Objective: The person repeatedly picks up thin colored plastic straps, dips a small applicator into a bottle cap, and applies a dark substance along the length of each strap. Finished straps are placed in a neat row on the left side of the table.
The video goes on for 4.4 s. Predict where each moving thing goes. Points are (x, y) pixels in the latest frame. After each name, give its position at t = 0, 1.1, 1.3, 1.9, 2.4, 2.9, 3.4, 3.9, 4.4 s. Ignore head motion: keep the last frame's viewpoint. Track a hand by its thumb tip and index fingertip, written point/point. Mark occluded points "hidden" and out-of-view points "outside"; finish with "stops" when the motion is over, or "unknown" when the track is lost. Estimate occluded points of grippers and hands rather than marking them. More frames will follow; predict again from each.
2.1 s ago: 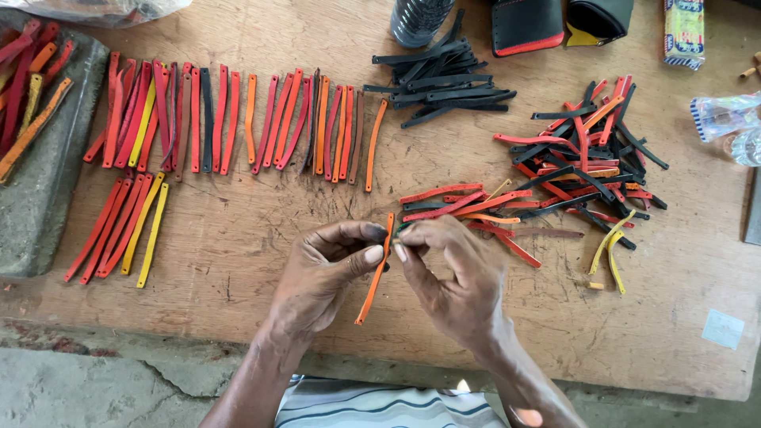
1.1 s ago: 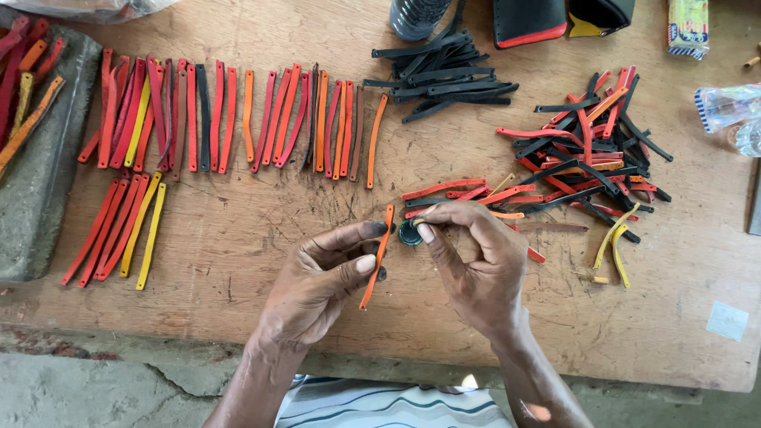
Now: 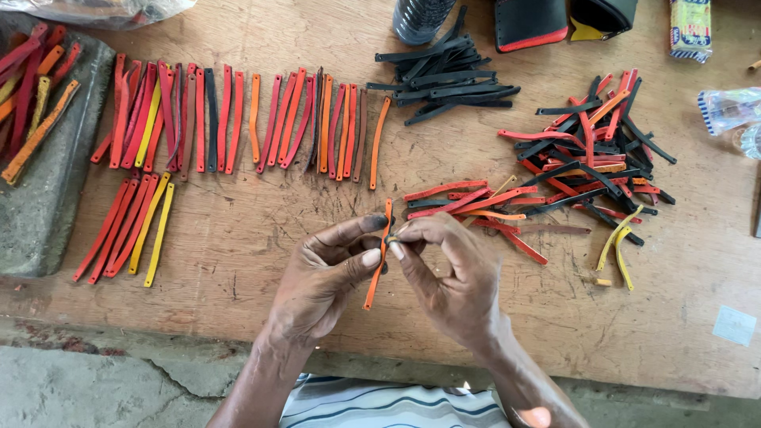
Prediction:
orange strap: (382, 256) (388, 251) (385, 248) (387, 239) (391, 236) (387, 232) (386, 229) (386, 226) (391, 229)
small applicator: (391, 239) (397, 239) (391, 260) (392, 265) (396, 255) (394, 256) (390, 278) (399, 276) (403, 255)
left hand: (373, 257)/(379, 223) (379, 266)/(388, 213) (377, 265)/(386, 210) (381, 270)/(386, 202) (381, 280)/(382, 199) (381, 274)/(378, 193) (379, 274)/(374, 191) (382, 273)/(374, 190) (387, 275)/(379, 195)
right hand: (393, 248)/(404, 236) (400, 247)/(410, 235) (395, 264)/(409, 251) (397, 271)/(408, 258) (400, 262)/(411, 250) (399, 264)/(411, 253) (394, 282)/(403, 276) (399, 284)/(405, 272) (408, 260)/(422, 250)

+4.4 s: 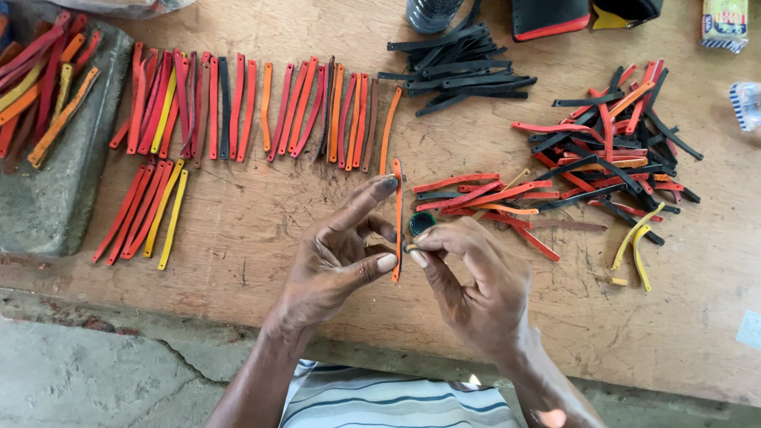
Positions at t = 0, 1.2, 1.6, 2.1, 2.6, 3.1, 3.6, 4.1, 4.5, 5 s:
orange strap: (400, 221) (396, 218) (409, 235) (383, 201) (327, 220) (326, 221) (360, 234) (402, 250) (406, 253) (374, 265)
small applicator: (410, 247) (400, 254) (419, 206) (395, 262) (427, 238) (433, 236) (423, 230) (423, 239) (418, 243) (419, 245)
left hand: (393, 267)/(389, 186) (393, 261)/(387, 179) (398, 282)/(398, 193) (382, 245)/(371, 170) (335, 241)/(305, 190) (309, 262)/(347, 233) (354, 242)/(357, 225) (398, 261)/(395, 254) (404, 263)/(402, 252) (401, 262)/(402, 253)
right hand: (415, 253)/(430, 243) (406, 262)/(421, 250) (425, 215)/(439, 203) (400, 268)/(412, 258) (431, 246)/(438, 238) (439, 239)/(444, 228) (428, 232)/(430, 211) (433, 247)/(441, 233) (423, 252)/(431, 235) (426, 246)/(424, 234)

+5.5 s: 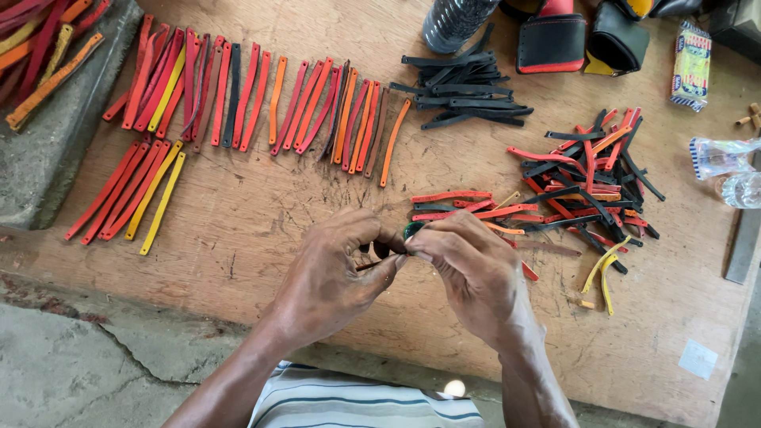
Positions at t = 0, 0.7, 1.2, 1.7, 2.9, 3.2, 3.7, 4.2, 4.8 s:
orange strap: (372, 265) (375, 281) (382, 283) (386, 287) (378, 276) (381, 278) (387, 281) stops
small applicator: (425, 243) (429, 236) (417, 240) (410, 234) (421, 235) (427, 234) (416, 223) (413, 228) (414, 229)
left hand: (399, 266)/(400, 253) (398, 259)/(398, 252) (394, 255)/(396, 241) (389, 248)/(395, 234) (376, 254)/(372, 235) (375, 254)/(377, 232) (383, 259)/(385, 234) stops
right hand: (421, 252)/(418, 239) (436, 241)/(447, 227) (422, 251)/(432, 240) (415, 241)/(428, 235) (427, 241)/(433, 224) (434, 243)/(443, 231) (421, 232)/(435, 218) (418, 236)/(433, 226) (417, 236)/(431, 226)

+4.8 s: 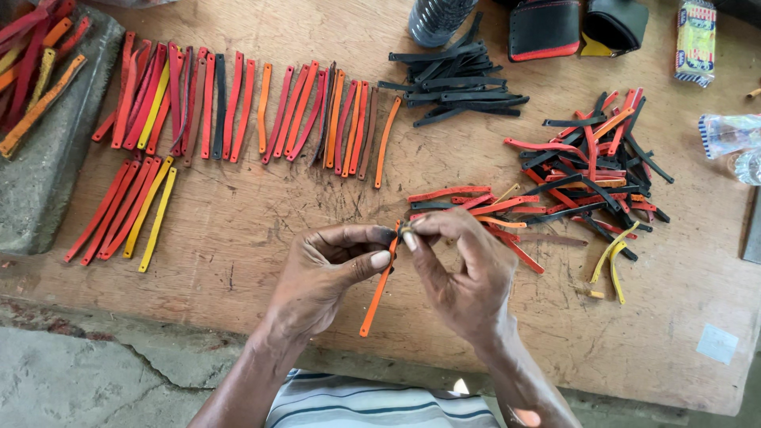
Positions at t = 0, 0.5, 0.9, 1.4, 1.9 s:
small applicator: (404, 229) (400, 237) (403, 229) (395, 236) (421, 231)
right hand: (408, 237)/(421, 226) (405, 245)/(416, 234) (409, 238)/(424, 228) (401, 244)/(413, 233) (427, 237)/(432, 225)

